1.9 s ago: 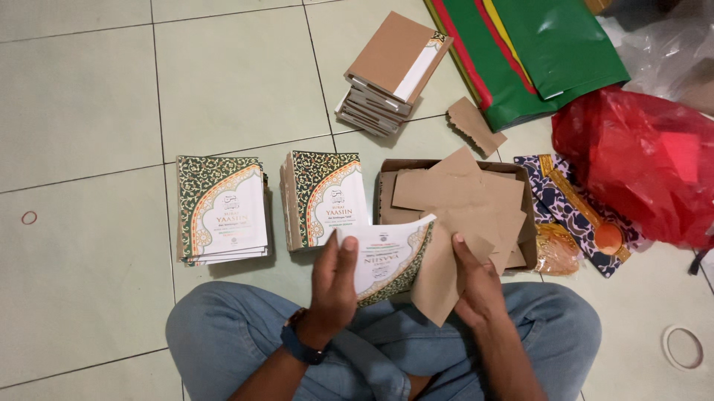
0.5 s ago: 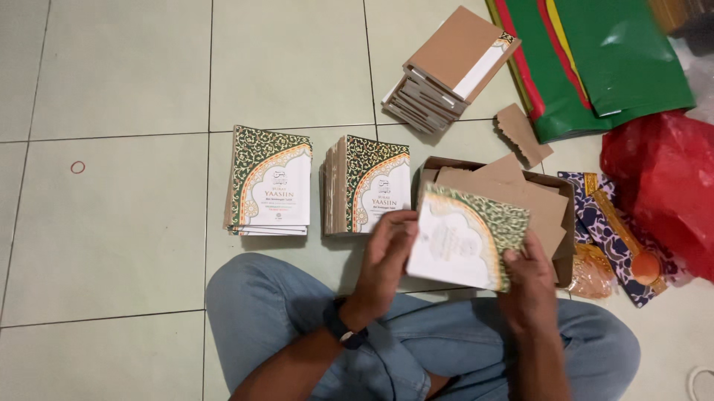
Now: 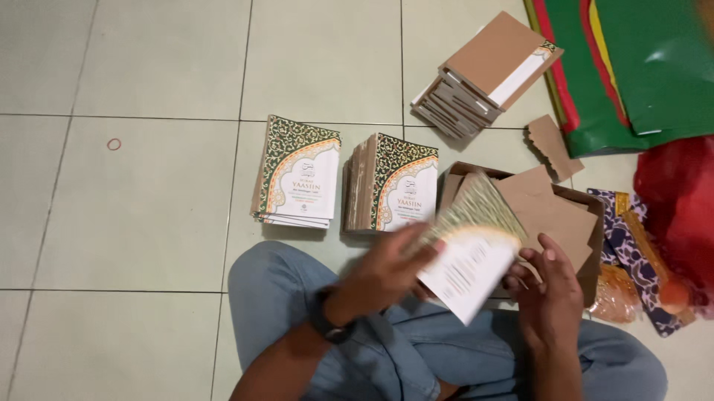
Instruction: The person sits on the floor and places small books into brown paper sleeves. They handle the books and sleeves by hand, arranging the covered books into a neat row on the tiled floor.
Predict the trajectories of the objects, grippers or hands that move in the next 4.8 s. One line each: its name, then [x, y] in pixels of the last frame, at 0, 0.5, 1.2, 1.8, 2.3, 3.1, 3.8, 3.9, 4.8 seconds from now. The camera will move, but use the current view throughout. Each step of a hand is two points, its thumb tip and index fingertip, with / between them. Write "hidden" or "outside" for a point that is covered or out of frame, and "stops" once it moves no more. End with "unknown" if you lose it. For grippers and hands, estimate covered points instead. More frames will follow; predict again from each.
Yaasiin booklet with green and white cover: [466, 245] [299, 173] stops
Yaasiin booklet with green and white cover: [502, 60] [502, 60] [502, 60] [497, 63] [509, 133] [463, 270] [452, 263] [452, 264] [438, 268]
brown paper sheet: hidden hidden hidden hidden hidden [527, 269] [555, 287] [556, 288] [564, 301]
left hand: [441, 246]/[444, 232] [271, 182]/[257, 183] [273, 189]/[248, 166] [272, 174]/[234, 152] [396, 223]/[394, 200] [462, 276]/[476, 261] [443, 232]/[450, 214] [442, 233]/[449, 212] [420, 232]/[431, 219]
right hand: [547, 249]/[541, 239] [515, 252]/[514, 243] [454, 197]/[463, 184] [473, 111]/[489, 92] [553, 153]/[536, 172] [470, 265]/[504, 232] [526, 255]/[509, 254] [527, 256]/[510, 253] [524, 263]/[504, 264]

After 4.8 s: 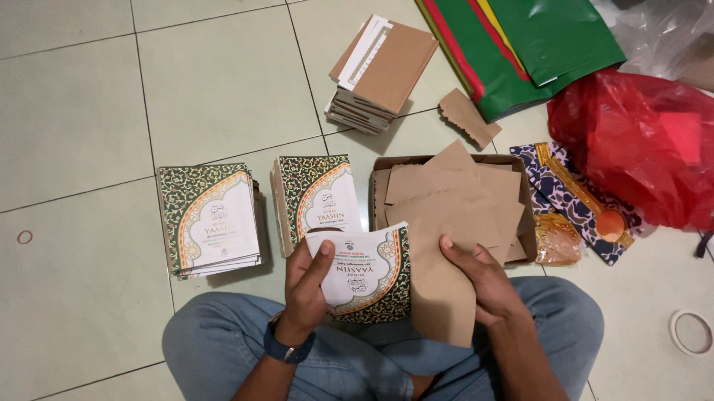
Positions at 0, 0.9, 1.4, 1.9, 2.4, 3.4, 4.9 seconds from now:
Yaasiin booklet with green and white cover: [360, 273] [306, 253] [378, 274] [395, 293] [389, 263] [368, 265] [321, 258]
brown paper sheet: [443, 284] [454, 236] [425, 218] [425, 218] [425, 218] [425, 218] hidden
brown paper sheet: hidden hidden hidden hidden [405, 240] [434, 263] [457, 238]
left hand: [327, 244]/[341, 227] [240, 239]/[250, 212] [336, 238]/[337, 226] [373, 249]/[382, 312] [363, 250]/[383, 235] [368, 253]/[360, 236] [283, 240]/[268, 213]
right hand: [443, 243]/[427, 248] [490, 215]/[481, 226] [393, 274]/[411, 233] [444, 288]/[435, 262] [403, 256]/[424, 218] [431, 240]/[429, 241] [468, 220]/[469, 221]

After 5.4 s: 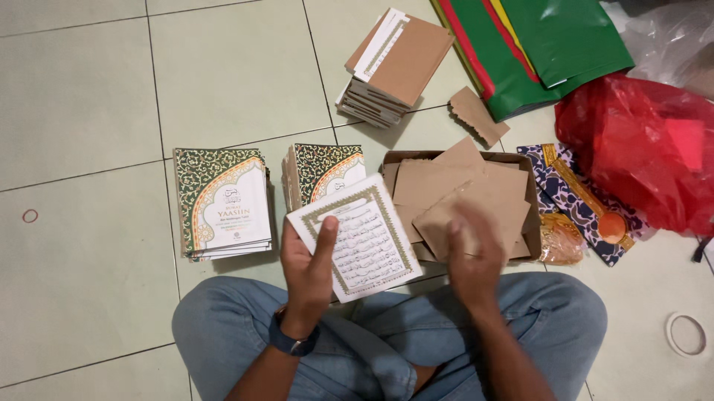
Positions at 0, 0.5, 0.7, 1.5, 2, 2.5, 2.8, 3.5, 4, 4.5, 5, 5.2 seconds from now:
Yaasiin booklet with green and white cover: [355, 239] [366, 244] [377, 239] [202, 190] [230, 189] [219, 193] [221, 192] [227, 194] [221, 195] [218, 192] [200, 192] [178, 205]
stack of Yaasiin booklets: [223, 204] [223, 204] [223, 204] [223, 204] [223, 204] [217, 200] [220, 199] [225, 201] [218, 203] [213, 201] [194, 200] [174, 211]
left hand: [333, 223]/[318, 198] [344, 224]/[328, 198] [344, 229]/[321, 199] [167, 165]/[121, 133] [198, 180]/[174, 158] [185, 184]/[169, 163] [188, 192]/[168, 170] [208, 199]/[155, 174] [191, 206]/[164, 200] [200, 205]/[165, 198] [182, 204]/[186, 212] [156, 222]/[178, 219]
right hand: [452, 222]/[456, 206] [433, 238]/[402, 251] [426, 252]/[419, 249] [374, 273]/[379, 237] [339, 297]/[332, 270] [231, 234]/[258, 206] [225, 238]/[251, 213] [219, 230]/[245, 216] [209, 240]/[243, 221] [200, 226]/[238, 214] [180, 230]/[219, 216] [170, 235]/[215, 211]

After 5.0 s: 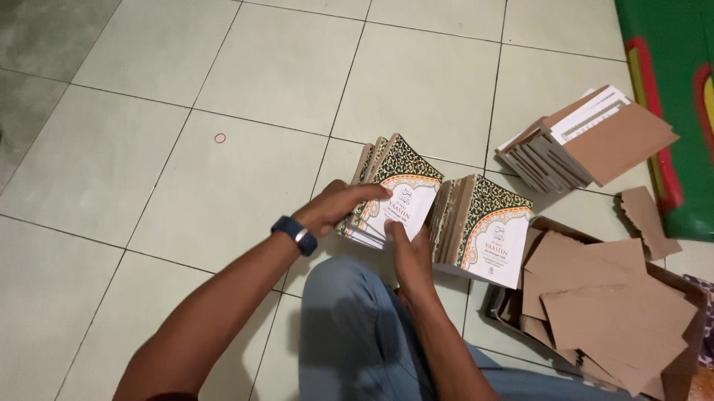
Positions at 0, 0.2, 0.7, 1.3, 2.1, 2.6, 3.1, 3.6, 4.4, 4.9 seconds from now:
Yaasiin booklet with green and white cover: [403, 187] [390, 192] [293, 224] hidden hidden [266, 226] [307, 200] [326, 194] stops
stack of Yaasiin booklets: [395, 192] [384, 193] [269, 194] [248, 236] [249, 237] [260, 221] [303, 199] [324, 195] stops
left hand: [404, 193]/[373, 196] [386, 200]/[379, 202] [281, 241]/[279, 184] [259, 276]/[211, 220] [255, 264]/[200, 214] [256, 221]/[254, 195] [298, 190]/[298, 188] [325, 184]/[326, 182] [482, 208]/[446, 202] [521, 224]/[443, 190]
right hand: [379, 211]/[396, 212] [378, 213]/[399, 207] [288, 241]/[313, 157] [280, 272]/[275, 198] [276, 261]/[269, 197] [255, 216]/[280, 219] [408, 247]/[407, 235] [474, 326]/[467, 307] [504, 237]/[493, 246] [517, 243]/[503, 245]

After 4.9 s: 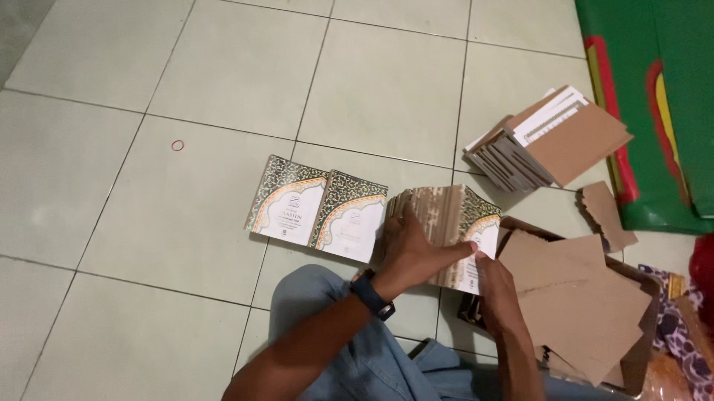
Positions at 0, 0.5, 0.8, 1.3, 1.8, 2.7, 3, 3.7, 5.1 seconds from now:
stack of Yaasiin booklets: [455, 236] [457, 240] [460, 240] [513, 318] [491, 334] [508, 266] [501, 256] [488, 248] [471, 248]
cardboard box of brown paper: [561, 303] [604, 318] [650, 345] stops
Yaasiin booklet with green and white cover: hidden hidden hidden [436, 235] [436, 235] [436, 235] [436, 235] [436, 235] [366, 211]
left hand: [477, 237]/[403, 199] [471, 255]/[413, 196] [479, 255]/[414, 198] [521, 353]/[475, 257] [483, 362]/[476, 298] [526, 243]/[504, 208] [439, 221]/[422, 203] [352, 167]/[339, 156] [351, 188]/[343, 167]
right hand: [479, 248]/[467, 249] [513, 256]/[507, 261] [545, 269]/[548, 277] [526, 344]/[512, 311] [498, 360]/[505, 310] [507, 256]/[508, 259] [511, 248]/[510, 253] [487, 243]/[486, 252] [474, 242]/[482, 254]

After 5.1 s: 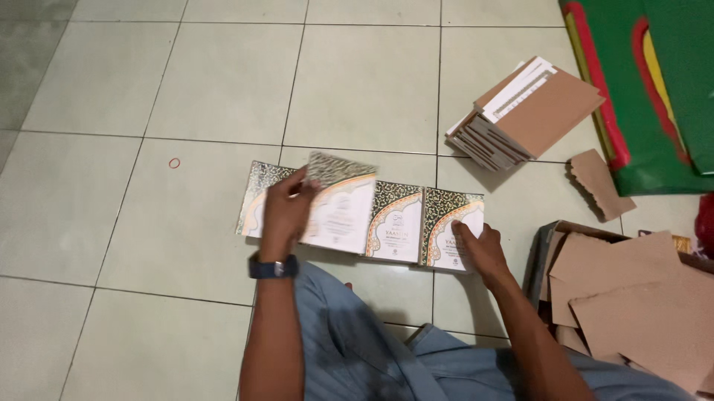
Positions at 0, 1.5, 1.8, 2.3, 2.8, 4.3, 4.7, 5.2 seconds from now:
Yaasiin booklet with green and white cover: [338, 204] [330, 213] [330, 213] [333, 213] [266, 205] [274, 205] stops
left hand: [319, 183]/[312, 164] [289, 199]/[267, 175] [305, 204]/[294, 180] [311, 208]/[297, 184] [232, 195]/[231, 181] [378, 214]/[365, 191] [384, 213]/[364, 192] [376, 213]/[361, 191]
right hand: [448, 222]/[462, 234] [443, 222]/[458, 233] [444, 220]/[460, 231] [446, 219]/[459, 234] [446, 220]/[459, 234] [450, 217]/[471, 222] [452, 218]/[481, 218] [451, 221]/[481, 216]

